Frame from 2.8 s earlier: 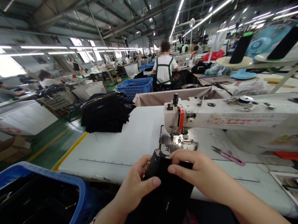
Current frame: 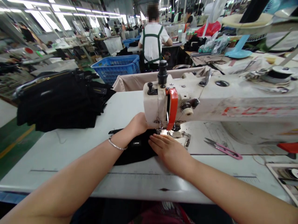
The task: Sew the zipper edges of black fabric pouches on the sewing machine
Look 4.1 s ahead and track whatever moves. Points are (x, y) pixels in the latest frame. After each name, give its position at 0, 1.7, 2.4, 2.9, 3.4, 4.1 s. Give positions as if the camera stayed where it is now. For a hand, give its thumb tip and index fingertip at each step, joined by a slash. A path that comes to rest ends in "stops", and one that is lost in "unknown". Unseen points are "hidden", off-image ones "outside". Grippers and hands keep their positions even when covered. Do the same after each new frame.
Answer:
black zippered fabric pouch: (135, 147) (141, 146) (141, 146) (140, 144) stops
left hand: (157, 125)/(157, 121) (151, 142)/(162, 138) (160, 159)/(162, 139) (148, 145)/(159, 142) (152, 157)/(163, 145) (153, 157)/(164, 146)

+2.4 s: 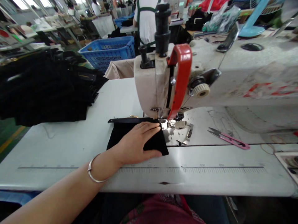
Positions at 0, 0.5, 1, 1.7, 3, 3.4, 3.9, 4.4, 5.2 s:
black zippered fabric pouch: (138, 138) (136, 136) (134, 137) (135, 137) (135, 136) (135, 130) (135, 125) (135, 125) (131, 114)
left hand: (159, 150)/(161, 129) (145, 137)/(158, 133) (150, 149)/(162, 136) (151, 149)/(163, 137) (157, 147)/(165, 136) (154, 138)/(163, 135) (156, 142)/(162, 140) (155, 143)/(161, 142) (153, 125)/(158, 124)

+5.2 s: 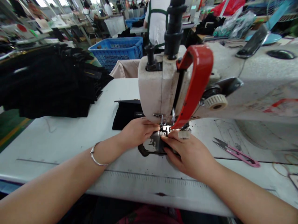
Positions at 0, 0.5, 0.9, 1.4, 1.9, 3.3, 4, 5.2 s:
black zippered fabric pouch: (133, 116) (132, 116) (145, 167) (145, 164) (143, 153) (145, 158) (146, 157) (144, 146)
left hand: (155, 129)/(160, 128) (154, 128)/(160, 128) (157, 138)/(160, 136) (152, 138)/(160, 132) (127, 175)/(139, 163) (151, 206)/(167, 195) (155, 201)/(166, 194) (160, 177)/(165, 160)
right hand: (168, 148)/(162, 139) (168, 148)/(162, 140) (170, 146)/(161, 139) (173, 148)/(163, 142) (159, 197)/(157, 188) (173, 208)/(166, 201) (174, 214)/(167, 207) (169, 200)/(159, 192)

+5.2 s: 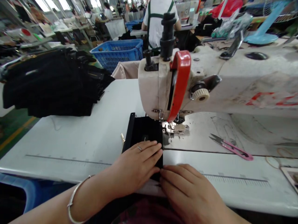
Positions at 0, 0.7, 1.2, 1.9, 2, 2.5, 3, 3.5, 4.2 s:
black zippered fabric pouch: (144, 142) (145, 125) (141, 117) (137, 108) (137, 107) (139, 154) (137, 143) (136, 135) (137, 132)
left hand: (160, 170)/(164, 155) (154, 155)/(160, 154) (155, 136)/(160, 136) (155, 125)/(160, 126) (155, 124)/(158, 125) (153, 140)/(161, 135) (163, 169)/(166, 153) (157, 154)/(163, 145) (159, 150)/(166, 144)
right hand: (167, 190)/(159, 183) (168, 161)/(160, 155) (167, 145)/(161, 138) (166, 144)/(161, 141) (167, 144)/(161, 141) (173, 143)/(162, 139) (172, 147)/(165, 146) (172, 146)/(161, 141) (173, 141)/(163, 136)

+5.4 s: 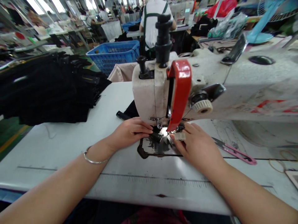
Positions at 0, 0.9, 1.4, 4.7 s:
black zippered fabric pouch: (135, 116) (131, 123) (132, 121) hidden
left hand: (149, 136)/(153, 134) (158, 137)/(160, 137) (157, 134)/(160, 134) (82, 194)/(85, 183)
right hand: (174, 137)/(178, 140) (169, 140)/(165, 140) (168, 138)/(164, 137) (150, 145)/(140, 146)

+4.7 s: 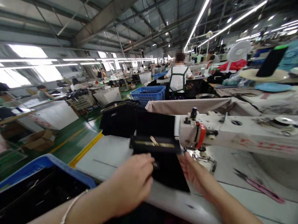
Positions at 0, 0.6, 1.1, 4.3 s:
black zippered fabric pouch: (157, 149) (182, 209) (186, 217) (168, 159)
left hand: (149, 174)/(149, 170) (176, 205)/(177, 184) (177, 194)/(173, 179) (186, 147)/(187, 145)
right hand: (182, 160)/(172, 162) (185, 192)/(187, 199) (188, 200)/(193, 213) (187, 171)/(180, 161)

